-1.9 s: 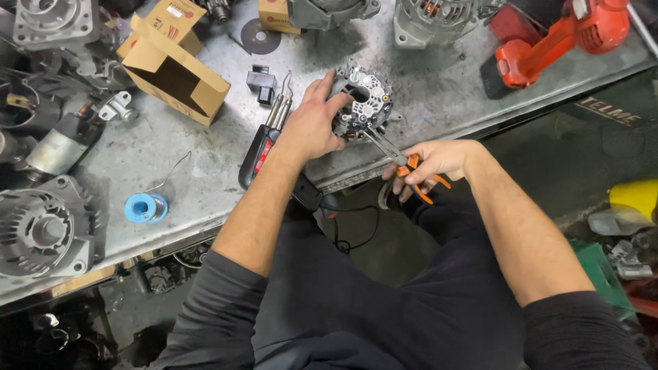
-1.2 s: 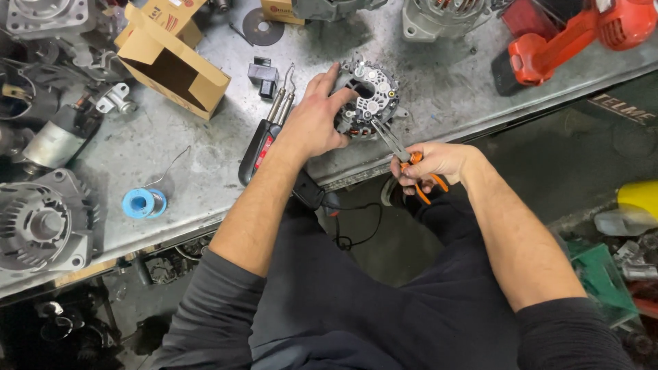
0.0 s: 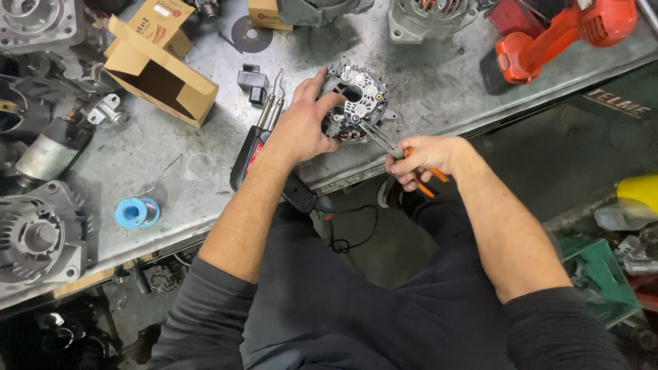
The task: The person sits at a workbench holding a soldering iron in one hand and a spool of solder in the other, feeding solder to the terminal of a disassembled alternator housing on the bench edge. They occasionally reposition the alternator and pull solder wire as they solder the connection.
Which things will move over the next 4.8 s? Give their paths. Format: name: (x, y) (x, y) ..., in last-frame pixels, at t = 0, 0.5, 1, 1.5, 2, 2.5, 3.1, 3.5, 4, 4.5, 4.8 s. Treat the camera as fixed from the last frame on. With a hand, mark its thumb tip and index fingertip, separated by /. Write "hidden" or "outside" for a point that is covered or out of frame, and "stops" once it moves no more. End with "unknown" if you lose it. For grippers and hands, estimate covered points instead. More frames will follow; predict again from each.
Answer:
orange-handled needle-nose pliers: (401, 157) (405, 155) (361, 174) (344, 174) (344, 174) (400, 166) (426, 112) stops
blue spool of solder wire: (137, 213) (137, 213) (137, 213) (137, 213) (137, 213) (137, 213) (137, 213) (177, 217) (232, 260) (287, 303) (280, 313)
open alternator housing with rectifier: (356, 101) (352, 99) (352, 101) (353, 99) (351, 99) (348, 101) (332, 109) stops
left hand: (331, 148)/(343, 100) (335, 149)/(344, 99) (333, 151)/(342, 101) (331, 148)/(342, 100) (331, 147)/(339, 98) (327, 147)/(336, 96) (136, 207)/(89, 192) (176, 234)/(142, 211) (259, 284)/(265, 250) (298, 307)/(304, 296) (284, 324)/(296, 303)
right hand: (395, 172)/(397, 171) (400, 182)/(400, 177) (348, 191)/(346, 183) (326, 176)/(330, 171) (322, 172)/(329, 170) (379, 169)/(383, 149) (352, 149)/(360, 128) (220, 247)/(227, 193) (241, 318)/(213, 299) (273, 284)/(271, 279) (291, 234)/(290, 226)

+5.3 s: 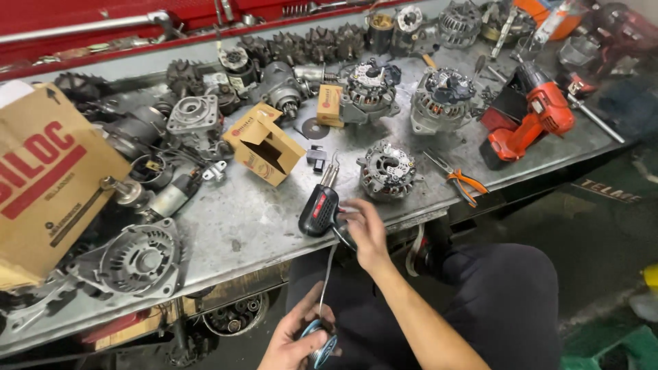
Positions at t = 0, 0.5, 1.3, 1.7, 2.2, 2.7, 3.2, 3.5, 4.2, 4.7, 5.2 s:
blue spool of solder wire: (318, 342) (260, 326) (278, 319) (334, 268) (345, 285) (370, 306) (388, 312) (412, 328) (417, 326) (374, 292) (371, 284)
black soldering gun with red label: (319, 210) (312, 214) (451, 271) (501, 253) (515, 245) (535, 274) (516, 276) (530, 269) (571, 281) (558, 274) (553, 273)
left hand: (326, 339)/(326, 287) (270, 323)/(256, 287) (287, 304)/(268, 265) (348, 255)/(337, 223) (356, 266)/(348, 246) (379, 280)/(380, 282) (405, 293)/(395, 299) (437, 321)/(429, 310) (441, 322)/(437, 314) (391, 290)/(380, 279) (388, 278)/(378, 268)
right hand: (355, 219)/(355, 207) (323, 236)/(329, 193) (430, 323)/(417, 253) (488, 294)/(464, 250) (520, 273)/(487, 241) (485, 292)/(500, 256) (471, 297)/(487, 255) (493, 297)/(495, 257) (528, 292)/(529, 261) (518, 293)/(520, 262) (519, 295)/(521, 259)

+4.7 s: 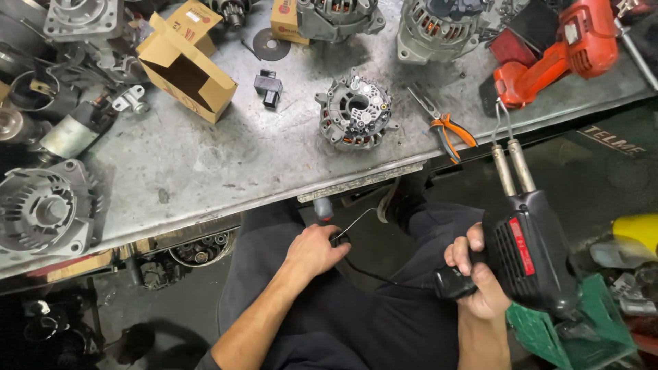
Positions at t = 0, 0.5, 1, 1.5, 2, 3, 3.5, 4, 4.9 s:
blue spool of solder wire: (333, 243) (331, 234) (329, 236) (308, 240) (297, 208) (309, 212) (324, 240) (323, 248) hidden
black soldering gun with red label: (529, 252) (524, 250) (527, 246) (562, 255) (522, 251) (494, 239) (475, 235) (470, 231) (461, 230)
left hand: (347, 246)/(338, 232) (345, 234)/(338, 220) (341, 235)/(337, 231) (326, 236)/(320, 233) (306, 187)/(302, 187) (318, 187)/(306, 186) (318, 224)/(317, 193) (317, 235)/(320, 202) (327, 245)/(327, 205)
right hand: (478, 271)/(489, 234) (479, 272)/(492, 230) (482, 268)/(490, 229) (515, 279)/(521, 249) (489, 290)/(486, 235) (476, 284)/(456, 228) (461, 279)/(440, 228) (457, 271)/(437, 225) (442, 271)/(428, 228)

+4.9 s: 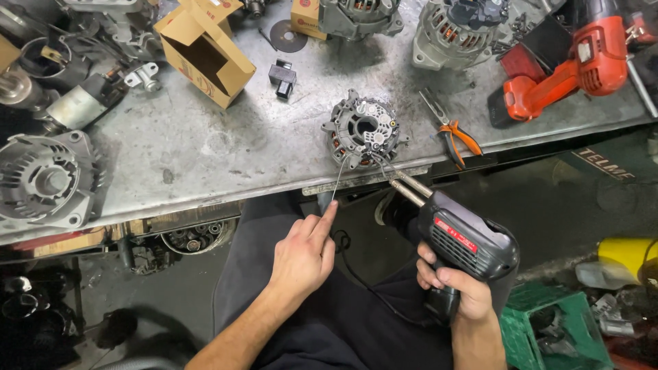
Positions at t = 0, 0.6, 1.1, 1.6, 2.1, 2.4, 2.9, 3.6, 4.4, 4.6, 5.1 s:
black soldering gun with red label: (466, 236) (463, 238) (476, 237) (489, 236) (524, 257) (482, 248) (467, 243) stops

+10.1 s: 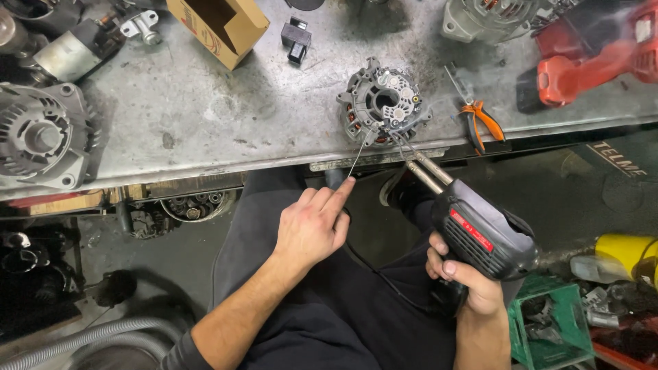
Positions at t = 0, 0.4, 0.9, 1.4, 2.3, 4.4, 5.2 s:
black soldering gun with red label: (482, 231) (482, 230) (483, 231) (481, 231) (480, 230) (482, 229) (515, 229)
right hand: (449, 267)/(445, 222) (449, 267)/(445, 222) (449, 267)/(445, 223) (448, 266)/(444, 222) (448, 267)/(446, 220) (450, 267)/(445, 224) (491, 271)/(469, 219)

